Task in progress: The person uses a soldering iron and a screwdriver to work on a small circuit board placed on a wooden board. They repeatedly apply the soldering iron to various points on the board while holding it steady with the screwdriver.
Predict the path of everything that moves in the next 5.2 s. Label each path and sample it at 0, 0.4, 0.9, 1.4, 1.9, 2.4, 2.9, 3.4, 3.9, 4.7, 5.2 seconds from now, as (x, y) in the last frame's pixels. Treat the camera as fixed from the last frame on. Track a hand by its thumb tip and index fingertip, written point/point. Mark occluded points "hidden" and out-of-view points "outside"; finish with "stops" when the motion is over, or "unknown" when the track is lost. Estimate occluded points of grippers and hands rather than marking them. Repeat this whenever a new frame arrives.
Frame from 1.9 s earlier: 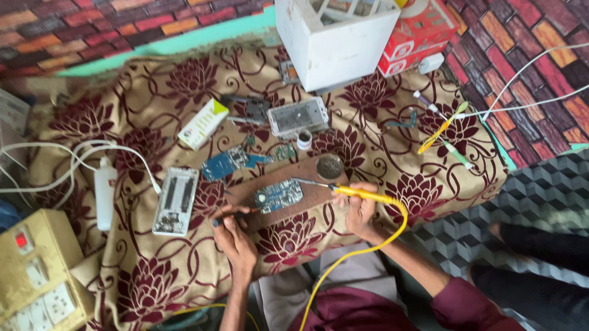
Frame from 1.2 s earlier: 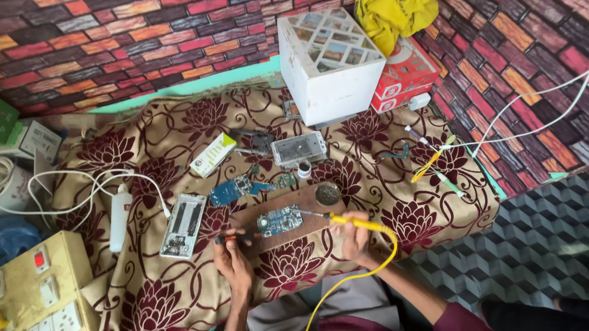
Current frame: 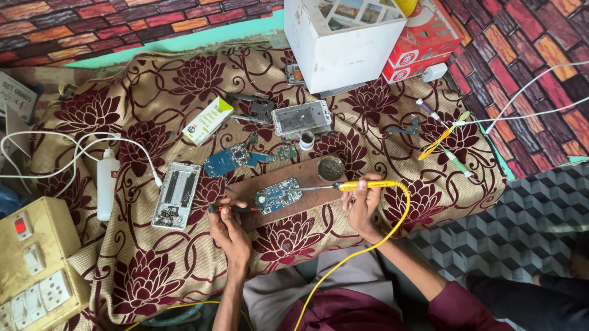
yellow soldering iron: (349, 186) (347, 189) (349, 188) (350, 188) (349, 187) (347, 188) (347, 189) (341, 190) (320, 182) (337, 187) (373, 174)
left hand: (223, 208)/(229, 201) (228, 207)/(212, 191) (224, 207)/(212, 201) (235, 209)/(215, 193) (233, 207)/(212, 192) (232, 209)/(209, 192) (231, 208)/(204, 191) (231, 210)/(199, 191) (234, 207)/(198, 192) stops
right hand: (363, 183)/(357, 183) (360, 183)/(355, 185) (362, 183)/(358, 184) (363, 183)/(359, 185) (363, 182)/(359, 184) (361, 183)/(356, 185) (360, 183)/(357, 184) (350, 186)/(353, 188) (315, 178)/(323, 179) (347, 180)/(349, 183) (385, 174)/(384, 174)

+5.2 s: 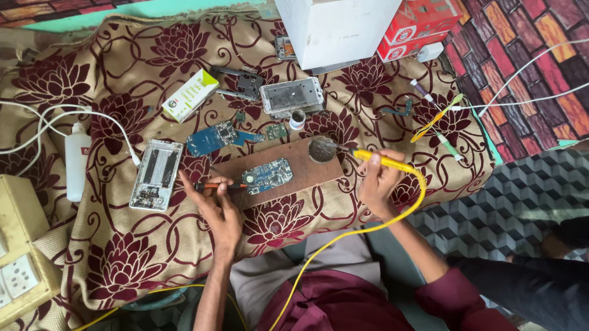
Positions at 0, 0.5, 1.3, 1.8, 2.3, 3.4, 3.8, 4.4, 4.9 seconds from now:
yellow soldering iron: (364, 155) (363, 155) (361, 147) (365, 148) (364, 149) (364, 151) (361, 152) (344, 134) (339, 130)
right hand: (376, 155)/(375, 156) (371, 155)/(372, 155) (375, 145)/(372, 146) (377, 147)/(376, 148) (375, 148)/(373, 150) (377, 148)/(375, 150) (374, 146)/(373, 148) (344, 129)/(351, 132) (340, 119)/(346, 128)

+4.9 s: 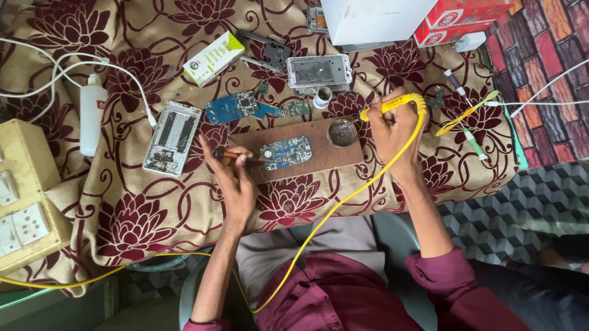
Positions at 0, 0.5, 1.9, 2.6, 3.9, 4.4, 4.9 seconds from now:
yellow soldering iron: (371, 113) (385, 121) (361, 160) (364, 163) (357, 165) (336, 140) (338, 125)
right hand: (373, 101)/(378, 112) (389, 108)/(395, 126) (378, 156)/(369, 157) (385, 160)/(376, 160) (372, 161)/(368, 166) (334, 133)/(340, 141) (326, 117)/(337, 117)

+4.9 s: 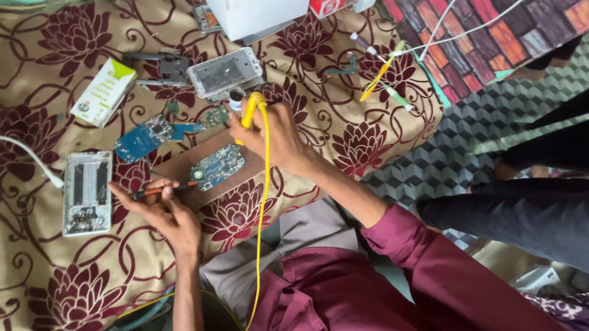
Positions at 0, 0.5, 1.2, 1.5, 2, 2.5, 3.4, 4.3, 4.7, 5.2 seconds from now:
yellow soldering iron: (244, 127) (237, 131) (250, 139) (255, 137) (263, 142) (277, 137) (295, 142) (258, 165) (260, 162) (252, 167)
right hand: (228, 123)/(239, 119) (220, 126)/(235, 130) (242, 126)/(258, 140) (251, 124)/(269, 139) (259, 128)/(273, 145) (280, 122)/(281, 137) (311, 131)/(301, 143) (269, 165)/(271, 161) (271, 160)/(273, 159) (262, 166)/(266, 162)

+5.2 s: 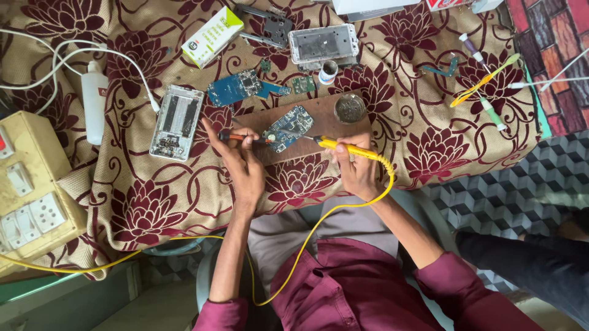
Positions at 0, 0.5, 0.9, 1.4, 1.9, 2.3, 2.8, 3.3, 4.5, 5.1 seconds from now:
yellow soldering iron: (329, 143) (335, 143) (362, 131) (359, 129) (356, 143) (359, 137) (402, 124) (394, 124) (395, 126) (401, 123)
right hand: (339, 145)/(343, 142) (344, 145)/(349, 144) (380, 126)/(368, 134) (375, 120)/(374, 129) (370, 137)/(375, 146) (376, 131)/(378, 138) (419, 122)/(416, 126) (407, 122)/(406, 126) (410, 121)/(409, 134) (413, 117)/(412, 130)

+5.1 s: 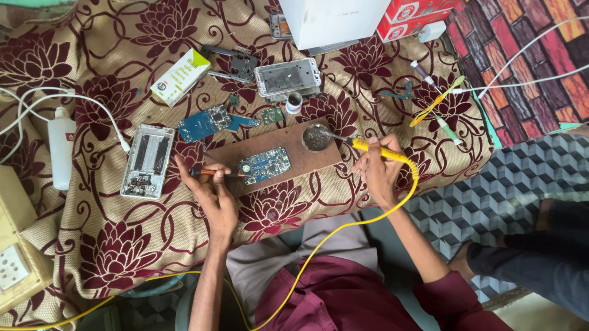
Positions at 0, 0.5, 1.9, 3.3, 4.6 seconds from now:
yellow soldering iron: (363, 145) (355, 149) (354, 154) (362, 152) (354, 153)
right hand: (372, 139)/(373, 150) (362, 144)/(365, 155) (361, 149)/(366, 161) (370, 146)/(375, 157) (363, 148)/(368, 157)

